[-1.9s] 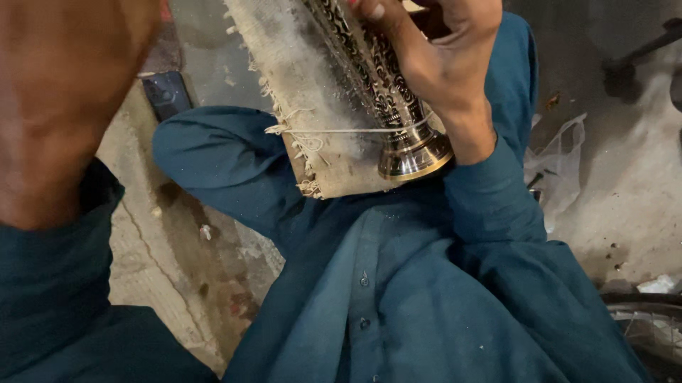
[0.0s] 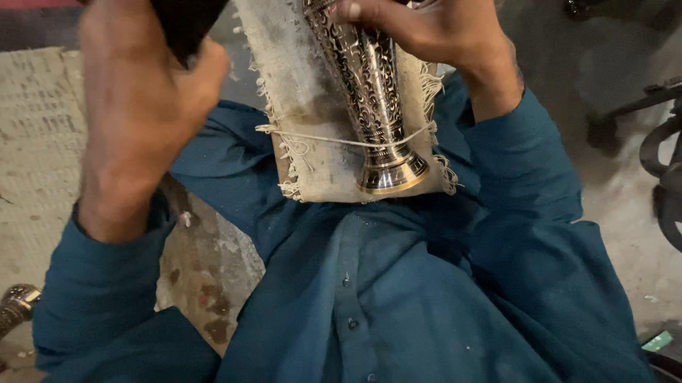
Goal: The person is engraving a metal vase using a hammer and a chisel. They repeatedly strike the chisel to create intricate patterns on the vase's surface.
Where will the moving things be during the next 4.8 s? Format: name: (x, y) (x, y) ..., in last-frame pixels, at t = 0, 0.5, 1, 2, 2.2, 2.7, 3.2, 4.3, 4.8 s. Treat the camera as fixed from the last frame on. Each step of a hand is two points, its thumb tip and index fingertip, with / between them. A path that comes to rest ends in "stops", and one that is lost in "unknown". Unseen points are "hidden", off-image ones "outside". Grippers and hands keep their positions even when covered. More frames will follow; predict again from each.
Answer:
dark wooden mallet stick: (190, 21) (201, 3) outside outside outside outside (161, 27) (209, 30) (207, 20)
left hand: (190, 59)/(171, 13) (173, 36)/outside (174, 24)/outside (170, 25)/outside (187, 19)/outside outside (243, 76)/(189, 27) (216, 70)/(163, 1) (209, 71)/outside

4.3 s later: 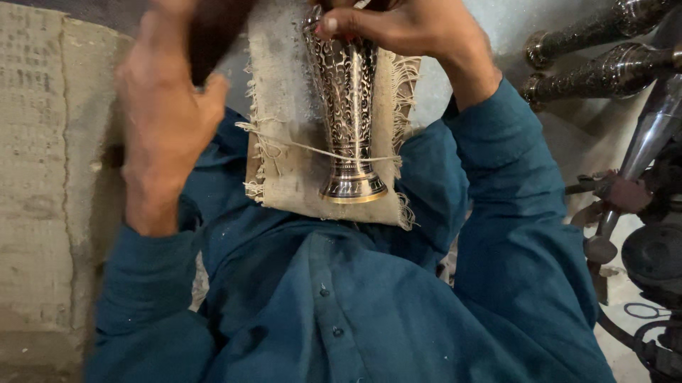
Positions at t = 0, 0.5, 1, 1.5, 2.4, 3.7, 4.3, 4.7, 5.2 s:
dark wooden mallet stick: (216, 32) (217, 23) (190, 21) (229, 12) (214, 7) (180, 8) (177, 56) (197, 54) (207, 42)
left hand: (213, 67)/outside (206, 66)/outside (212, 58)/outside (204, 51)/outside (190, 51)/outside (195, 50)/outside (242, 115)/(205, 76) (223, 97)/(182, 59) (216, 77)/(169, 8)
right hand: (333, 25)/(331, 26) (327, 16)/(328, 17) (331, 11)/(330, 1) (332, 9)/(329, 11) (343, 4)/(340, 2) outside outside outside (320, 1)/(316, 4)

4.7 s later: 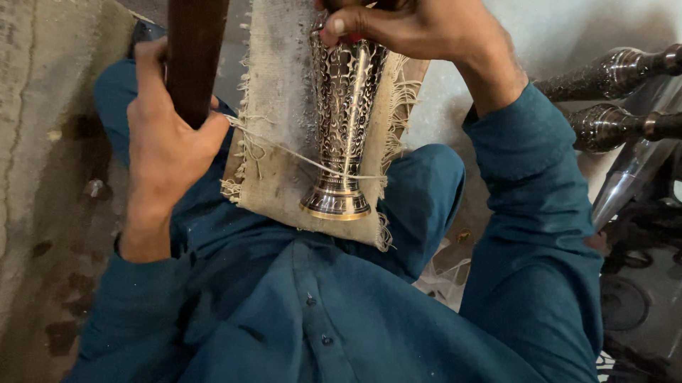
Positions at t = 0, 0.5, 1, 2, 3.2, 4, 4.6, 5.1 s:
dark wooden mallet stick: (195, 53) (209, 45) (218, 35) (176, 25) (206, 23) (168, 38) (169, 81) (171, 82)
thin metal chisel: hidden hidden hidden outside hidden hidden hidden (395, 39)
left hand: (216, 101)/(178, 57) (212, 80)/(174, 5) (202, 70)/outside (194, 59)/(172, 5) (199, 60)/outside (163, 95)/(137, 26) (167, 119)/(149, 82) (168, 119)/(154, 86)

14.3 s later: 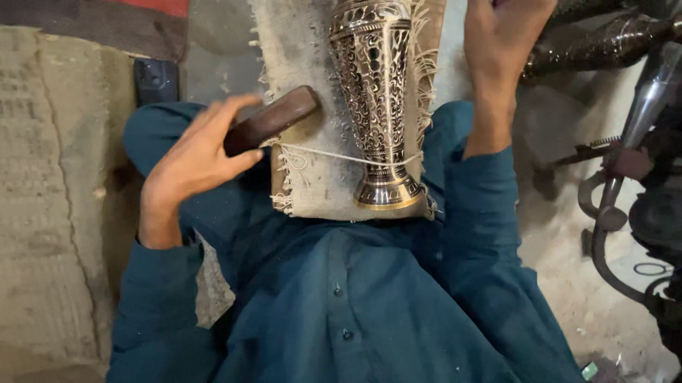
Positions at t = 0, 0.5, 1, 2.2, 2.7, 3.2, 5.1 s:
dark wooden mallet stick: (261, 124) (262, 147) (262, 147) (241, 55) hidden hidden hidden
thin metal chisel: hidden hidden (475, 92) hidden hidden hidden (387, 39)
engraved metal vase: (375, 98) (375, 98) (370, 100) (371, 122) stops
left hand: (258, 152)/(255, 100) outside (368, 198)/(407, 185) (241, 115)/(232, 51) unknown
right hand: outside (428, 77)/(423, 74) (481, 85)/(482, 74) (388, 53)/(387, 46) (383, 53)/(385, 45) (381, 53)/(383, 50) (378, 48)/(383, 34)

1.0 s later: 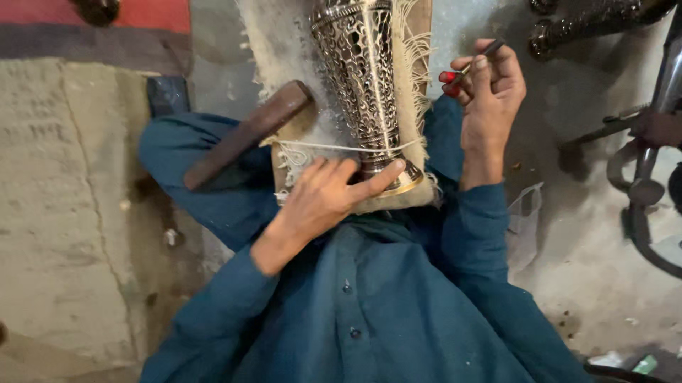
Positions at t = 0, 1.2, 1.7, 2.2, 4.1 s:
dark wooden mallet stick: (247, 135) (216, 44) hidden hidden hidden
thin metal chisel: (473, 64) hidden hidden hidden (363, 14)
engraved metal vase: (364, 85) (354, 100) stops
left hand: (367, 182)/(404, 164) (234, 110)/(218, 48) unknown
right hand: (478, 55)/(479, 44) (365, 28)/(365, 21) (361, 29)/(363, 21) (358, 28)/(360, 25) (355, 24)/(359, 10)

